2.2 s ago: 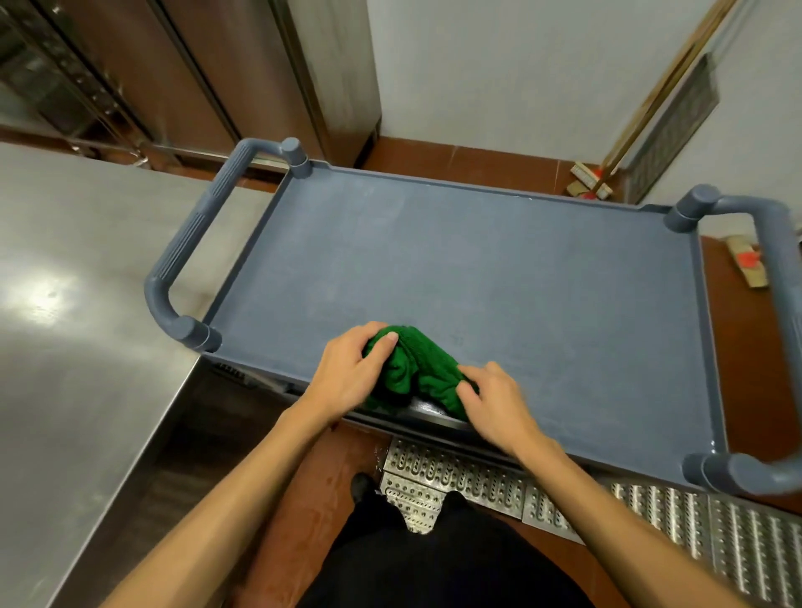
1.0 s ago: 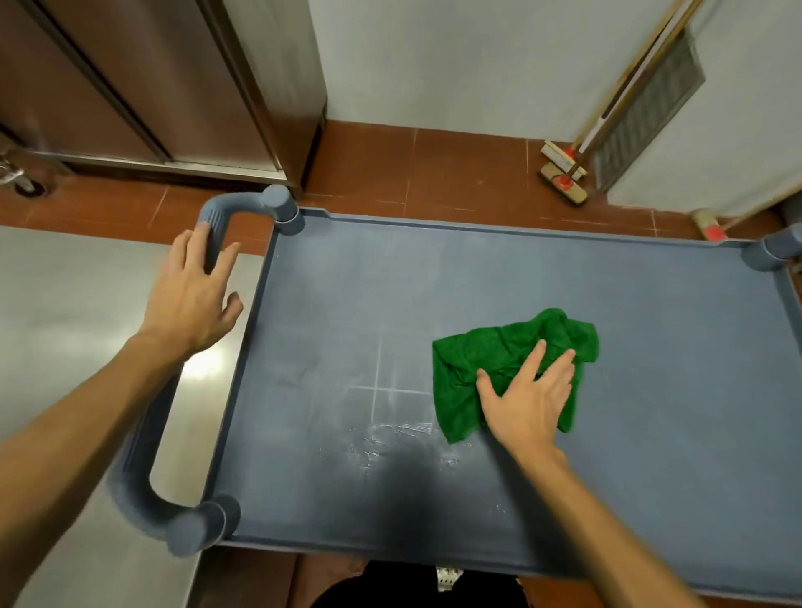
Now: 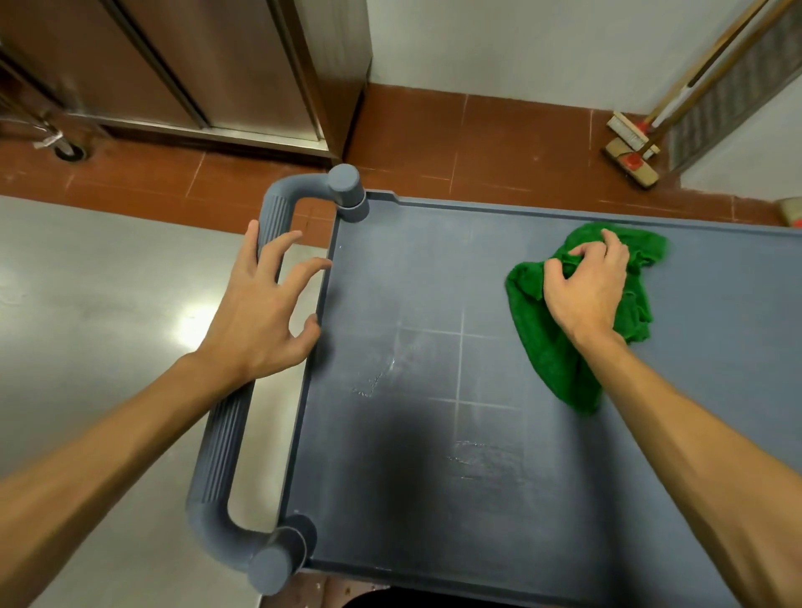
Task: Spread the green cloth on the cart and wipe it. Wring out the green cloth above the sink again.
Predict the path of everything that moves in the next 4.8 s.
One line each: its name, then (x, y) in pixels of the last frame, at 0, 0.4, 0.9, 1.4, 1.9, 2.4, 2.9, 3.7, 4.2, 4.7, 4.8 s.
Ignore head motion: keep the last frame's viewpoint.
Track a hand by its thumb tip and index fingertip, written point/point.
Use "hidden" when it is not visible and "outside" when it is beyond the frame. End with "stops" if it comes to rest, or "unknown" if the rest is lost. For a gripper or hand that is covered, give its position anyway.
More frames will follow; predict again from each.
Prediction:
green cloth: (580, 307) (562, 287) (468, 260) (417, 297) (402, 391) (426, 466) (430, 494) outside hidden hidden hidden
left hand: (323, 320)/(324, 266) (326, 315)/(323, 250) (324, 308)/(318, 240) (315, 301)/(313, 241) (313, 303)/(309, 250) (315, 301)/(307, 253) (369, 405)/(378, 391) outside/(402, 590) outside unknown
right hand: (557, 263)/(574, 261) (524, 252)/(534, 248) (406, 277)/(404, 246) (361, 355)/(339, 323) (382, 475)/(350, 460) (423, 563)/(380, 560) (435, 560)/(399, 589) outside unknown

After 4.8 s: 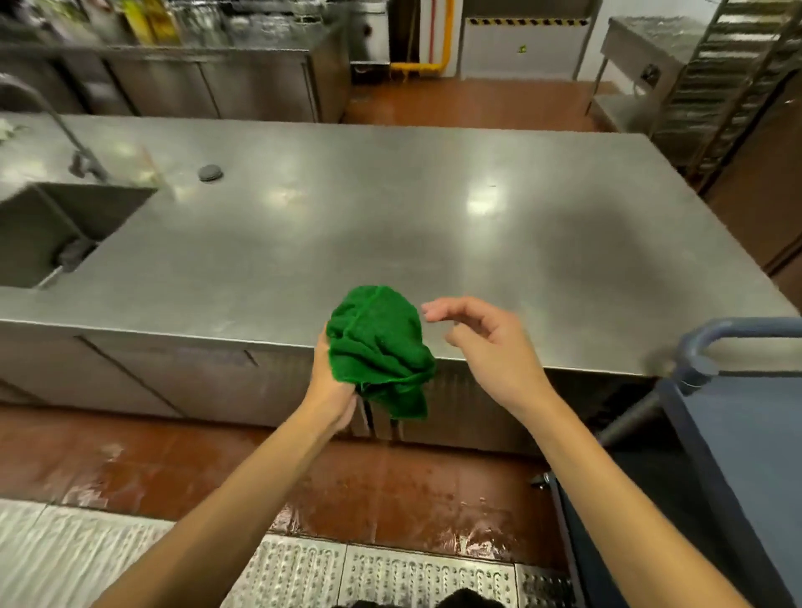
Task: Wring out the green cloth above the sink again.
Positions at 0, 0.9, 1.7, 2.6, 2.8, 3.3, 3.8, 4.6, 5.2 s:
green cloth: (380, 346) outside outside outside outside outside outside outside outside
left hand: (362, 330)/(366, 316) outside outside outside outside outside outside outside outside
right hand: (451, 335)/(426, 320) outside outside outside outside outside outside outside outside

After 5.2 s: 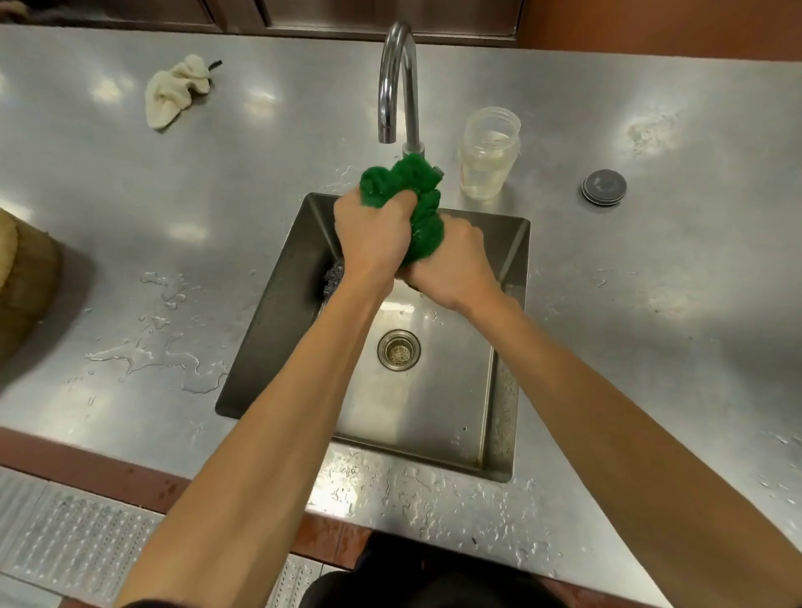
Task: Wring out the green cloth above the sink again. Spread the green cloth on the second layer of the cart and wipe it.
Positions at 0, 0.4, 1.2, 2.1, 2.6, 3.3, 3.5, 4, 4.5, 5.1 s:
green cloth: (411, 208) (413, 220) (379, 245) (513, 406) outside hidden hidden hidden hidden hidden
left hand: (407, 205)/(398, 208) (409, 205)/(396, 200) (371, 214)/(374, 220) (507, 360)/(530, 358) outside unknown
right hand: (387, 263)/(405, 256) (378, 291)/(386, 273) (367, 278)/(376, 259) (546, 430)/(567, 375) outside unknown

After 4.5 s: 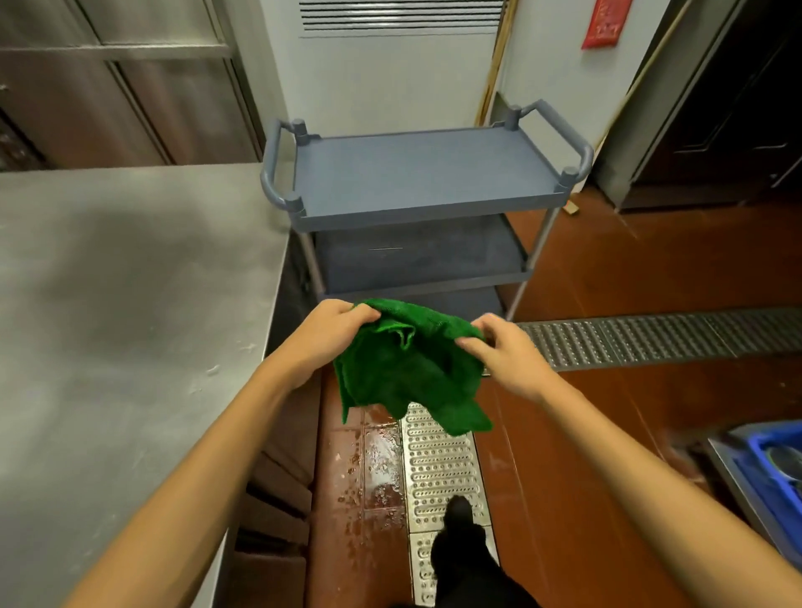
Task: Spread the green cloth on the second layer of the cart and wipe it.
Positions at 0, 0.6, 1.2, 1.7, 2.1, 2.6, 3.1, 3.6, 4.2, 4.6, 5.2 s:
green cloth: (411, 364) (437, 244) (416, 228) (385, 232) (386, 246) (386, 252) (366, 232) (359, 231) (360, 234) (361, 244) (366, 261)
left hand: (379, 313)/(377, 335) (434, 241)/(397, 246) (367, 216)/(368, 228) (371, 219)/(363, 222) (360, 231)/(360, 236) (357, 230)/(363, 233) (338, 206)/(339, 206) (335, 241)/(335, 239) (337, 245)/(332, 249) (340, 255)/(335, 258) (347, 272)/(339, 277)
right hand: (457, 342)/(470, 345) (450, 209)/(450, 214) (430, 207)/(439, 207) (426, 228)/(423, 228) (414, 235)/(413, 234) (412, 229)/(410, 232) (388, 204)/(388, 204) (384, 241)/(382, 236) (384, 243)/(376, 235) (386, 251)/(379, 245) (394, 266)/(385, 261)

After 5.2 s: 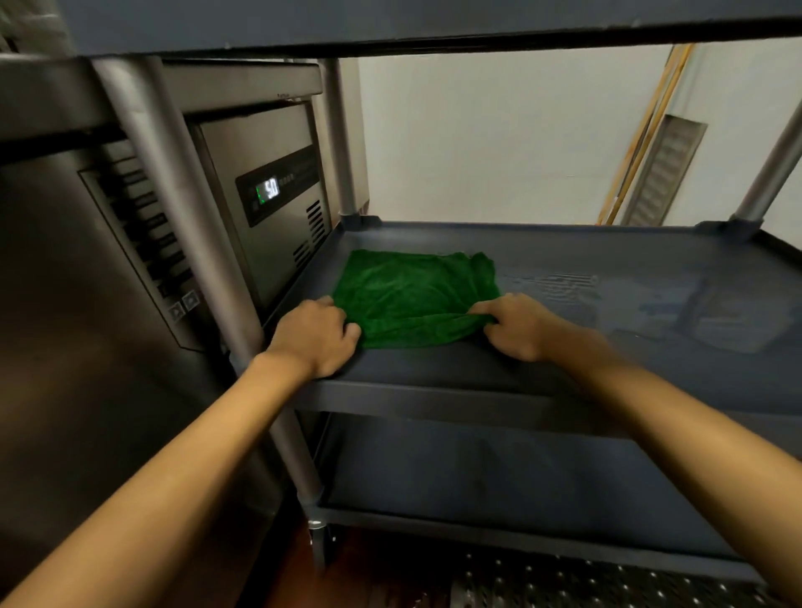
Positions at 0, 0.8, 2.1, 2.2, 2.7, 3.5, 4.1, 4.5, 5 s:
green cloth: (414, 297) (428, 334) (439, 350) (442, 350) (441, 347) (462, 261) (526, 195) (521, 244) (528, 260)
left hand: (355, 314)/(335, 326) (328, 321)/(307, 346) (365, 330)/(366, 319) (387, 366)/(379, 364) (372, 382)/(377, 351) (372, 230)/(370, 217) (470, 182)/(466, 176) (474, 263)/(476, 254) (476, 281)/(474, 272)
right hand: (491, 323)/(467, 308) (516, 342)/(491, 330) (522, 341)/(507, 334) (524, 370)/(508, 370) (531, 359)/(522, 351) (550, 189)/(542, 186) (611, 166)/(605, 165) (605, 265)/(576, 251) (622, 279)/(589, 270)

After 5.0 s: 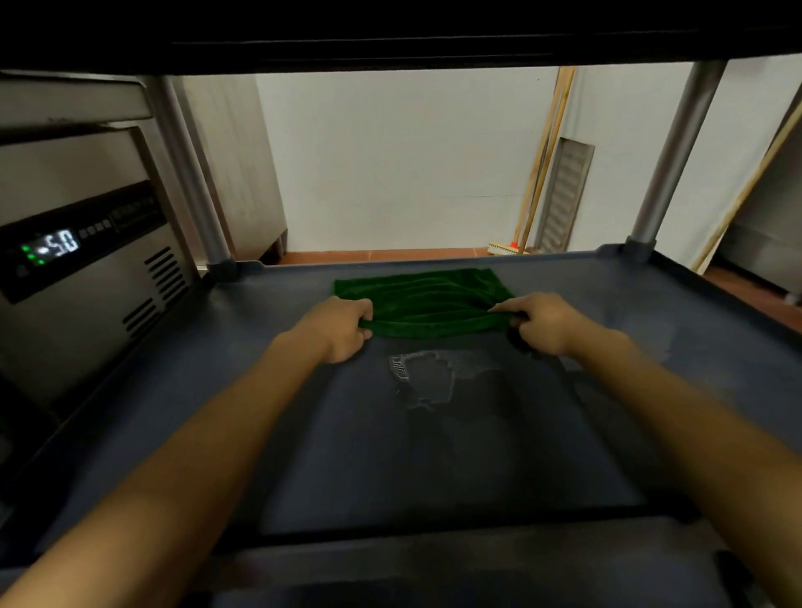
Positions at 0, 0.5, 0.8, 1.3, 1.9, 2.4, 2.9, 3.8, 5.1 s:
green cloth: (424, 302) (434, 332) (440, 355) (451, 387) (469, 446) (474, 481) (466, 483) (472, 479) (455, 368)
left hand: (367, 332)/(366, 319) (368, 361)/(366, 348) (368, 387)/(365, 374) (370, 420)/(366, 402) (369, 467)/(361, 463) (370, 550)/(383, 516) outside/(477, 482) (490, 568)/(456, 524) (354, 321)/(341, 330)
right hand: (523, 317)/(490, 308) (542, 349)/(511, 339) (556, 374)/(522, 360) (588, 410)/(545, 393) (620, 462)/(585, 451) (632, 488)/(587, 492) outside/(500, 472) (519, 586)/(507, 543) (582, 310)/(575, 287)

